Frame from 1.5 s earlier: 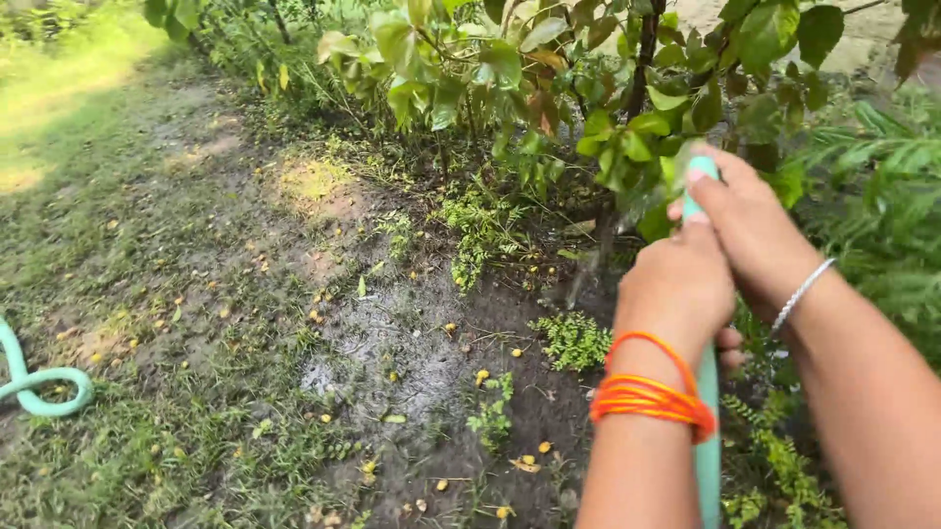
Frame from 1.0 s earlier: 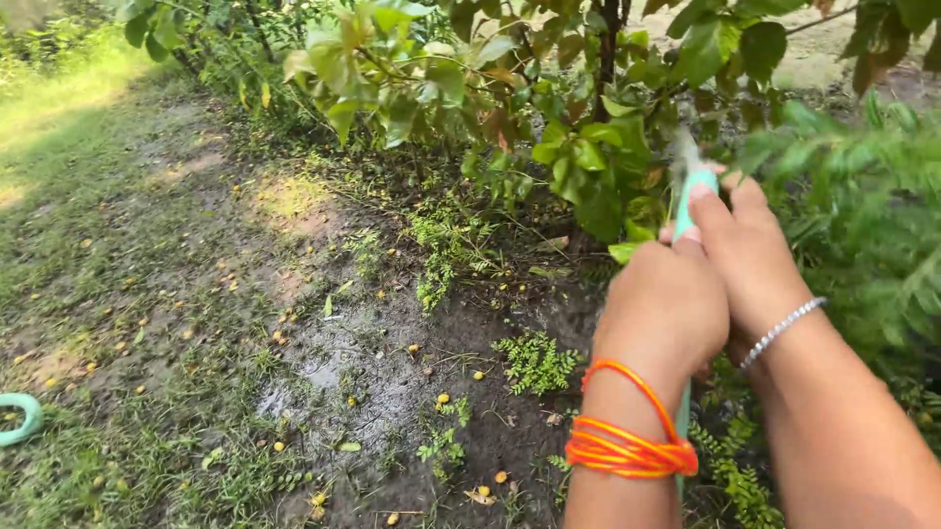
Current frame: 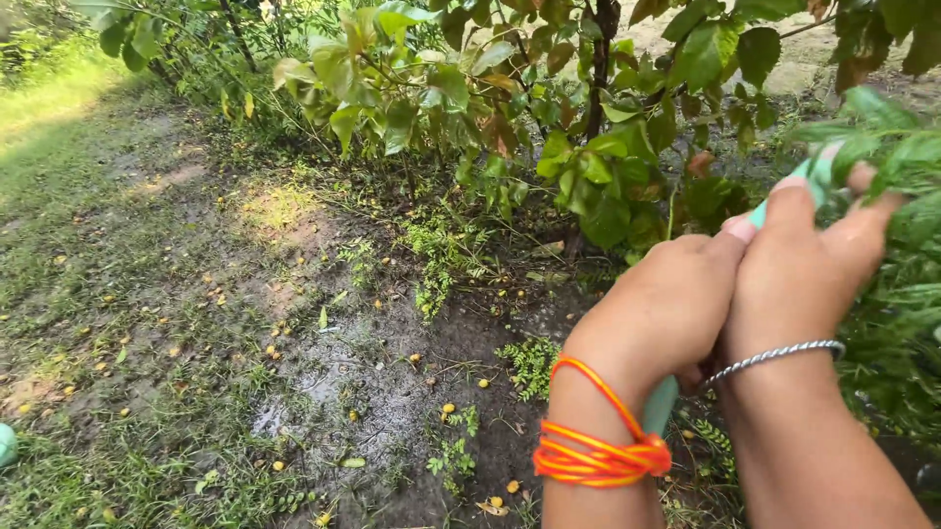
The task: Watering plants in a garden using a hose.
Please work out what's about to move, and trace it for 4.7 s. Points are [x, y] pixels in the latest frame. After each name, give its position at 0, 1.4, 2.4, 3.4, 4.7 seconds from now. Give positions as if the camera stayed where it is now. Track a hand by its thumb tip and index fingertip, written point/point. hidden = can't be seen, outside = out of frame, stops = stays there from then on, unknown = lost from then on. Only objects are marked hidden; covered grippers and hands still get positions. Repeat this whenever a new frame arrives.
mint green garden hose: [779, 198] [620, 149] [642, 164] [641, 135] [631, 140]
left hand: [736, 224]/[736, 297] [621, 185]/[623, 211] [649, 199]/[649, 241] [639, 182]/[647, 231] [631, 187]/[639, 233]
right hand: [782, 195]/[833, 163] [630, 162]/[635, 109] [638, 160]/[630, 140] [635, 141]/[622, 108] [627, 145]/[611, 119]

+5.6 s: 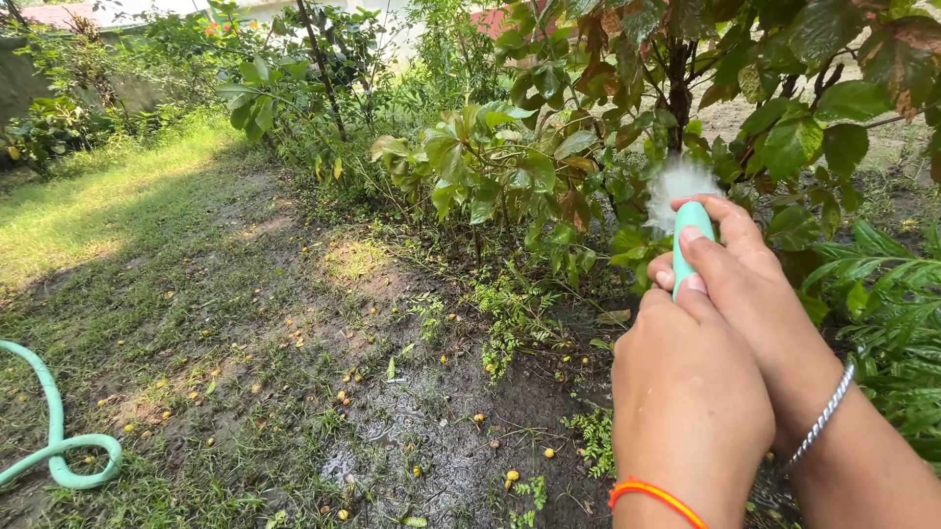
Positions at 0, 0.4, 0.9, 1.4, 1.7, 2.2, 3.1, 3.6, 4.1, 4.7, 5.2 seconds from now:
mint green garden hose: [688, 232] [690, 229] [713, 220] [745, 198] [701, 205] [691, 214] stops
left hand: [689, 279]/[696, 315] [690, 271]/[700, 308] [696, 271]/[703, 303] [714, 256]/[722, 302] [694, 253]/[702, 290] [688, 259]/[689, 294] [687, 262]/[698, 309] [688, 263]/[695, 308] stops
right hand: [686, 237]/[671, 207] [686, 234]/[670, 208] [703, 229]/[693, 199] [734, 207]/[742, 170] [705, 216]/[716, 178] [690, 225]/[687, 195] stops

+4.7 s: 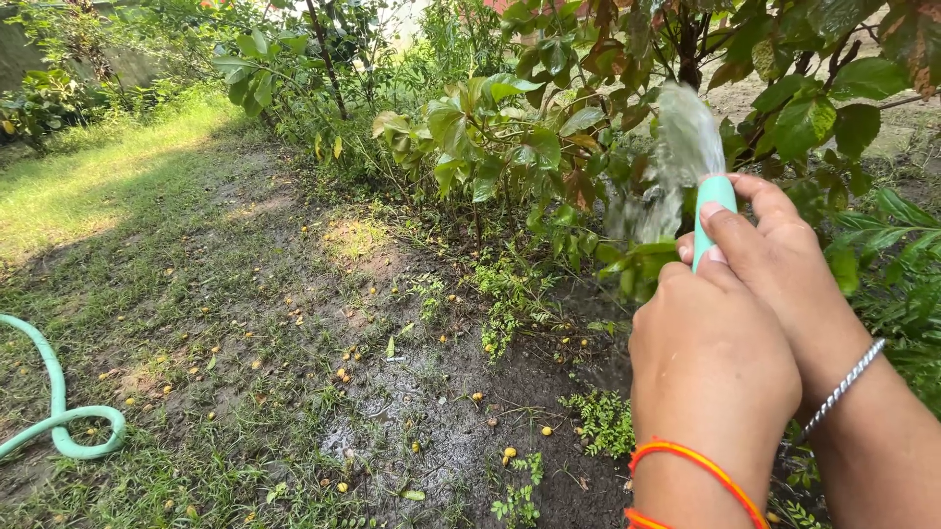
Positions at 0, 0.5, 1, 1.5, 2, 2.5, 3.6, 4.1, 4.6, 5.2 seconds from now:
right hand: [710, 208]/[707, 185] [709, 209]/[707, 183] [712, 205]/[713, 182] [710, 206]/[713, 182] [708, 205]/[710, 182] [718, 204]/[743, 150] [714, 205]/[744, 157] [700, 211]/[707, 187] stops

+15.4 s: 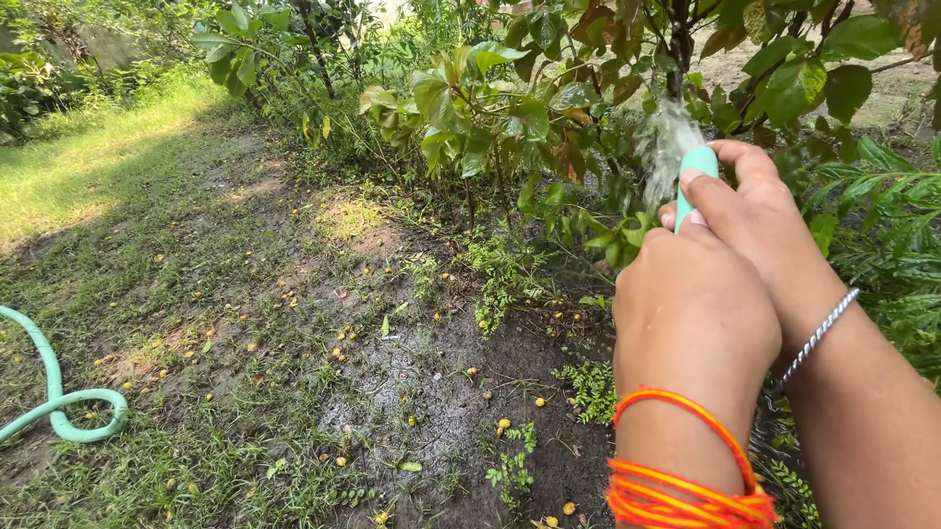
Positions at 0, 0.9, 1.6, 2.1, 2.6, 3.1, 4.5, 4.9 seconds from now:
mint green garden hose: [695, 169] [693, 165] [694, 165] [693, 167] [695, 166] [762, 225] [801, 324] [752, 166]
left hand: [692, 215]/[693, 258] [690, 208]/[699, 260] [690, 207]/[694, 251] [690, 209]/[695, 246] [693, 212]/[699, 254] [743, 272]/[758, 335] [796, 286]/[816, 332] [734, 223]/[760, 275]
right hand: [688, 177]/[698, 150] [685, 172]/[697, 145] [686, 172]/[697, 145] [684, 170]/[694, 144] [690, 174]/[698, 147] [746, 227]/[797, 213] [776, 237]/[835, 260] [732, 178]/[774, 118]

